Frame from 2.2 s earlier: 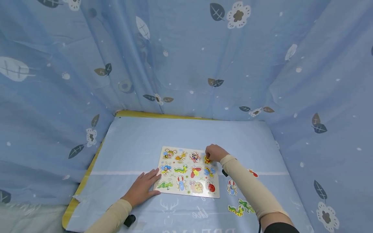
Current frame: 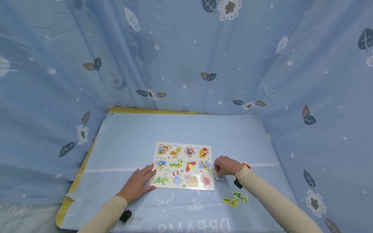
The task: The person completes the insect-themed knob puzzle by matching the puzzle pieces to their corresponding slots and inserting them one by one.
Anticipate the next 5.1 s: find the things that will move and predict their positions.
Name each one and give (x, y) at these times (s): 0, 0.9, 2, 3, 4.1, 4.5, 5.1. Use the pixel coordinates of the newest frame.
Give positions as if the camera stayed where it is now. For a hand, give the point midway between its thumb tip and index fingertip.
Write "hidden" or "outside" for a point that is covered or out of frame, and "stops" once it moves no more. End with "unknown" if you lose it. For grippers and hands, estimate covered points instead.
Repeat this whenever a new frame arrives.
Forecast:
blue stag beetle puzzle piece: (218, 176) (177, 178) stops
yellow snail puzzle piece: hidden (231, 166) (231, 166) hidden (231, 167) (221, 165) (198, 176)
right hand: (216, 175) (178, 175) (174, 179) (211, 168) (231, 167) (221, 166) (198, 176)

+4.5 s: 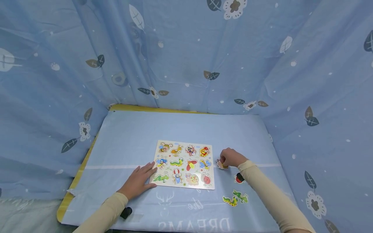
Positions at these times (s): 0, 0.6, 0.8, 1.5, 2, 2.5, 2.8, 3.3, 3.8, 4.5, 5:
yellow snail puzzle piece: (222, 164) (199, 175) (192, 177) stops
red-winged firefly puzzle piece: (245, 167) (245, 167) (245, 167) (245, 167) (245, 167) (245, 167) (245, 167) (245, 167) (244, 167) (243, 167) (225, 164)
right hand: (222, 165) (199, 175) (194, 178) (191, 180) (192, 179) (193, 180) (207, 171) (233, 165) (243, 167) (242, 167) (225, 163)

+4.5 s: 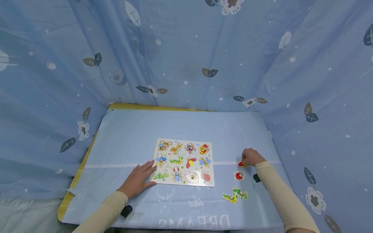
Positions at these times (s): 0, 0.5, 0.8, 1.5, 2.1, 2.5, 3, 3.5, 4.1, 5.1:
red-winged firefly puzzle piece: (242, 164) (225, 161) (206, 161) (188, 163) stops
green caterpillar puzzle piece: (230, 198) (230, 198) (230, 198) (230, 198) (230, 198) (230, 198) (230, 198) (230, 198) (227, 197) (207, 175)
right hand: (241, 164) (224, 161) (206, 160) (189, 162) (188, 163) (188, 163) (205, 170) (223, 192) (227, 200) (209, 177)

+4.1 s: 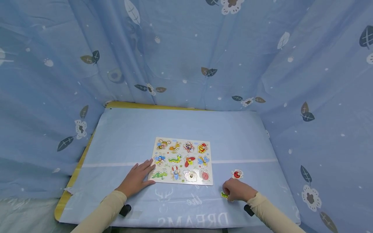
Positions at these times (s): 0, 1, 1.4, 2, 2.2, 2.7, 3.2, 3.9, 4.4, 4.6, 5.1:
green caterpillar puzzle piece: (226, 195) (205, 174) (186, 165) (172, 160) (172, 160) (172, 161) (175, 160) stops
right hand: (226, 199) (208, 176) (187, 165) (173, 159) (173, 159) (173, 158) (173, 162) (221, 166) (235, 175) (235, 175) (230, 173)

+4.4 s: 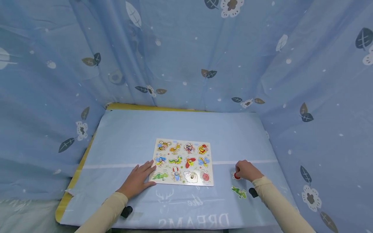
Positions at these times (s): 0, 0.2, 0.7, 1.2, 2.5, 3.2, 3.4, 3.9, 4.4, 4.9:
red ladybug puzzle piece: (237, 175) (236, 175) (231, 173) (207, 176) stops
right hand: (236, 176) (236, 176) (230, 174) (209, 175) (201, 178) (201, 178) (201, 178) (203, 177) (229, 187) (238, 195)

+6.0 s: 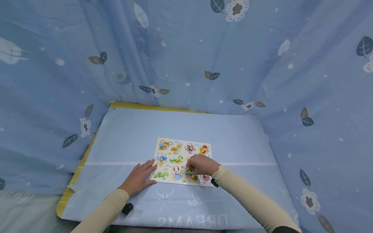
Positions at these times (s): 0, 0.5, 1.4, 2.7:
green grasshopper puzzle piece: (191, 171) (160, 175) stops
right hand: (193, 172) (163, 173) (157, 176) (157, 176)

